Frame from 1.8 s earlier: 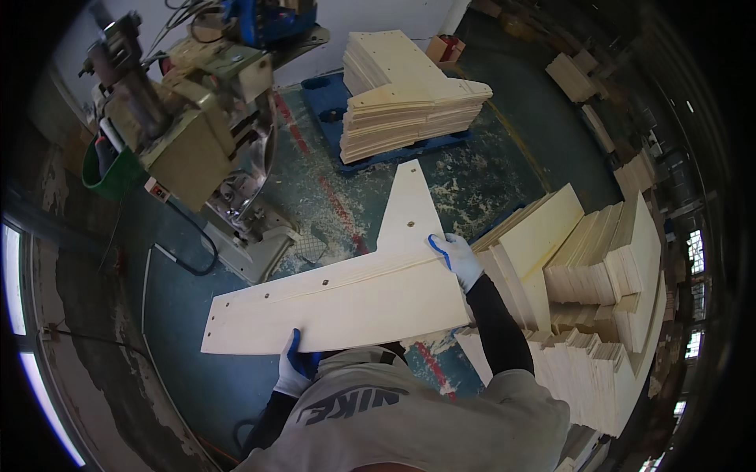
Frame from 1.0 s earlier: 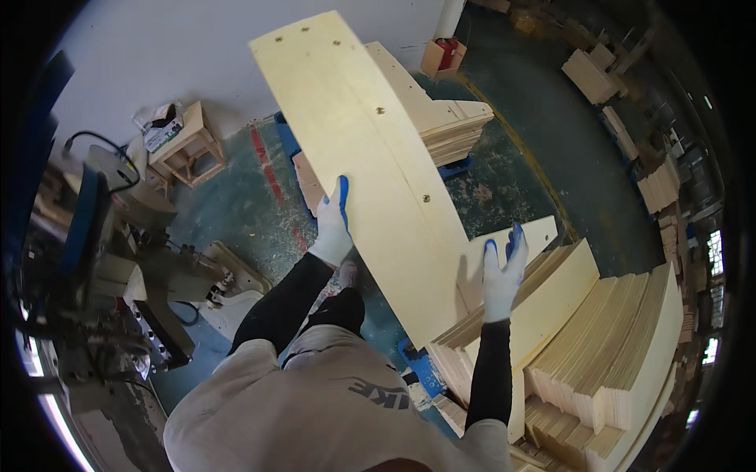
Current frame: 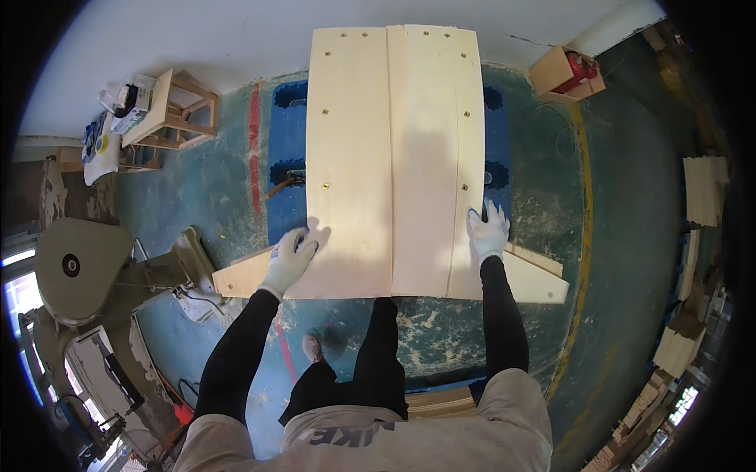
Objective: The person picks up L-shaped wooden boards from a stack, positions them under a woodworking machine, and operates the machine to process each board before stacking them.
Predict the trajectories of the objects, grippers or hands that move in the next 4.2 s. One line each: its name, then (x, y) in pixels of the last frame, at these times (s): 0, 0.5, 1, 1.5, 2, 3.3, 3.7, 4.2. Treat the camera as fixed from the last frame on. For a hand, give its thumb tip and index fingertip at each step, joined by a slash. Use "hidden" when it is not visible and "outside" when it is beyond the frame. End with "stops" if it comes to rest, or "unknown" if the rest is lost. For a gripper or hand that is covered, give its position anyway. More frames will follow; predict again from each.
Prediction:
L-shaped plywood board: (435, 177) (432, 161) (386, 198) stops
L-shaped plywood board: (460, 448) (460, 448) (460, 448) (413, 430) (397, 416) outside (211, 431) (220, 404)
left hand: (315, 244)/(304, 231) (338, 219)/(305, 195) (315, 340)/(297, 326) outside outside outside outside outside/(189, 468)
right hand: (467, 212)/(494, 201) (450, 198)/(487, 171) (395, 241)/(401, 221) (313, 427)/(312, 420) (331, 462)/(330, 455) outside (198, 433)/(196, 424) (200, 428)/(200, 415)

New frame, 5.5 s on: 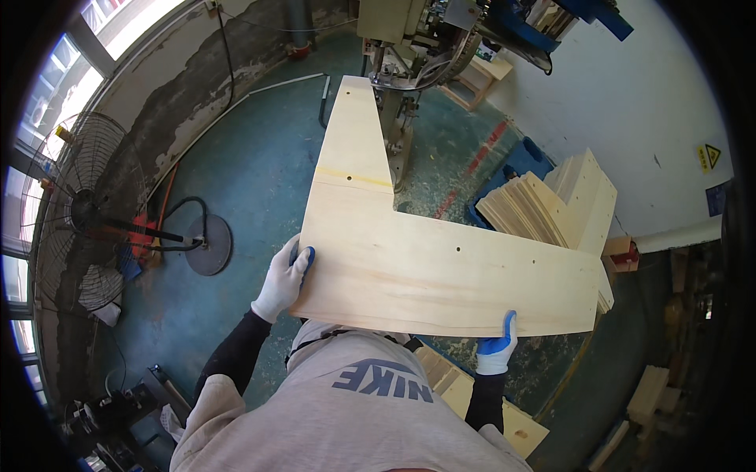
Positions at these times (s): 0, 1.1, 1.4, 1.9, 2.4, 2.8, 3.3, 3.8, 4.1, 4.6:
L-shaped plywood board: (419, 269) (430, 258) (431, 259) (431, 257) (430, 256) (429, 229) (421, 166) stops
left hand: (311, 250)/(311, 234) (338, 217)/(328, 189) (338, 216)/(328, 190) (337, 216)/(327, 191) (336, 219)/(325, 194) (337, 179)/(328, 154) (346, 117)/(340, 98) (343, 129)/(339, 110) (333, 155)/(333, 134) (325, 153)/(323, 130)
right hand: (516, 313)/(505, 300) (520, 307)/(510, 297) (521, 311)/(512, 299) (522, 311)/(512, 299) (518, 311)/(510, 299) (523, 287)/(511, 274) (514, 228)/(506, 220) (510, 238)/(500, 230) (510, 240)/(498, 229) (506, 234)/(497, 224)

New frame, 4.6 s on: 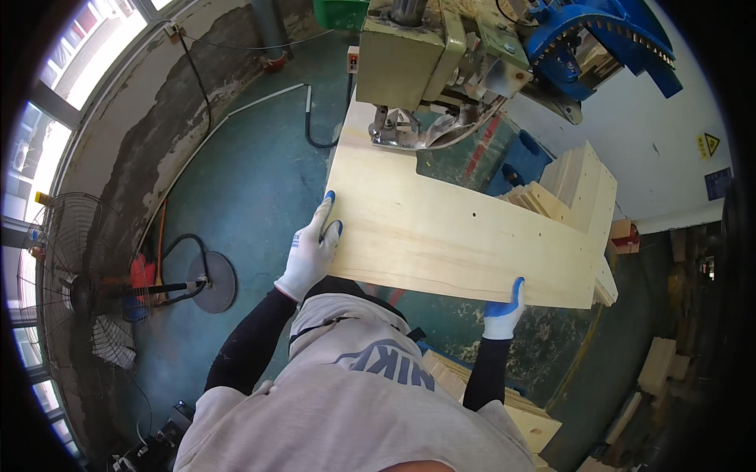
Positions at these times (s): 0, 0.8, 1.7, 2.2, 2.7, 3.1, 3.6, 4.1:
L-shaped plywood board: (439, 234) (339, 195) (353, 174) (352, 175) (297, 191) (293, 181) stops
left hand: (331, 233)/(323, 203) (232, 178)/(230, 157) (256, 148)/(253, 126) (251, 148)/(247, 127) (187, 179)/(183, 161) (187, 174)/(184, 157) (190, 166)/(188, 150) (185, 170)/(183, 155)
right hand: (520, 284)/(510, 270) (436, 249)/(430, 238) (443, 229)/(440, 219) (483, 248)/(473, 234) (426, 242)/(419, 229) (423, 223)/(419, 214) (420, 217)/(416, 207) (417, 217)/(411, 206)

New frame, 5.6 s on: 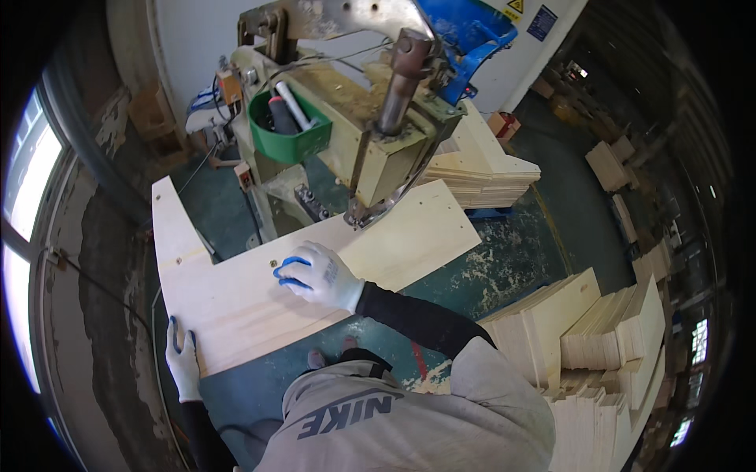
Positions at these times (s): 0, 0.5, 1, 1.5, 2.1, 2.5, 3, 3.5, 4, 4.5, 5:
L-shaped plywood board: (283, 295) (285, 288) (286, 293) (286, 292) (285, 283) (285, 290) (278, 322) (251, 354) (256, 327) stops
left hand: (188, 333)/(174, 318) (186, 329)/(170, 314) (181, 325)/(166, 310) (180, 327)/(166, 310) (166, 313)/(146, 293) (180, 325)/(171, 316) (162, 344)/(164, 356) (129, 402)/(137, 417) (142, 382)/(150, 395) (134, 370)/(141, 382) (135, 378)/(142, 396)
right hand: (293, 286)/(293, 275) (603, 91)/(620, 83) (437, 256)/(431, 252) (448, 251)/(441, 244) (451, 260)/(436, 251) (468, 247)/(458, 239) (462, 279)/(445, 269) (409, 291)/(392, 284) (408, 266)/(398, 259) (406, 270)/(398, 263) (417, 263)/(400, 256)

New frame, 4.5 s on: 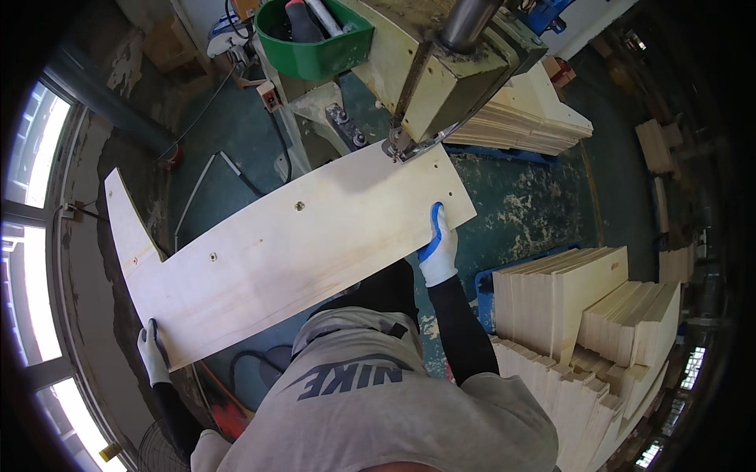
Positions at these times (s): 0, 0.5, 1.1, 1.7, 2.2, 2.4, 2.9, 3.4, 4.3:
L-shaped plywood board: (267, 262) (270, 258) (243, 276) (243, 269) (240, 253) (239, 261) (232, 252) (229, 245) (253, 325)
left hand: (149, 316)/(156, 326) (150, 323)/(157, 341) (149, 353)/(159, 369) (146, 338)/(153, 355) (132, 319)/(140, 337) (137, 331)/(146, 348) (136, 331)/(145, 350) (129, 328)/(138, 346) (176, 465)/outside
right hand: (445, 206)/(436, 195) (458, 200)/(440, 188) (422, 190)/(416, 182) (423, 195)/(415, 193) (403, 212)/(397, 221) (400, 208)/(393, 213) (387, 190)/(385, 197) (387, 186)/(383, 191) (401, 190)/(384, 193)

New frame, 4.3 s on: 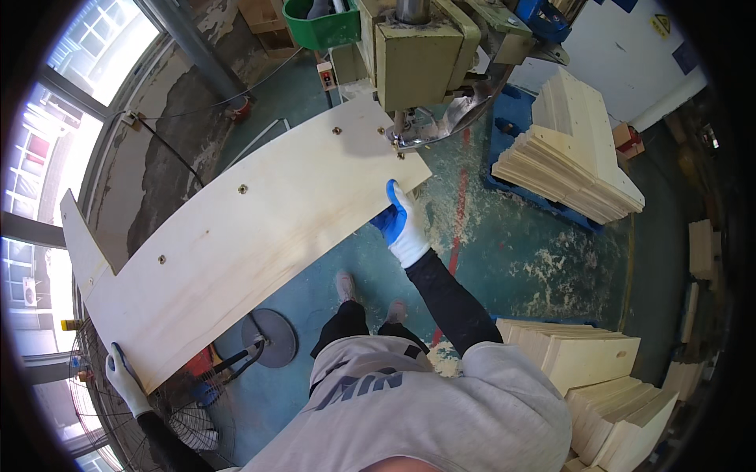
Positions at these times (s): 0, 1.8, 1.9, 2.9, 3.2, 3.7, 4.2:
L-shaped plywood board: (222, 250) (541, 245) (555, 243) (584, 128) (583, 119) (572, 124) (589, 137)
left hand: (111, 344)/(122, 361) (446, 268)/(435, 281) (461, 267)/(448, 279) (580, 130)/(573, 123) (573, 122)/(560, 112) (569, 133)/(556, 116) (580, 199)/(571, 197)
right hand: (397, 185)/(382, 184) (545, 261)/(550, 254) (558, 258)/(563, 251) (594, 156)/(593, 156) (598, 144)/(602, 141) (600, 155)/(608, 156) (593, 164)/(588, 160)

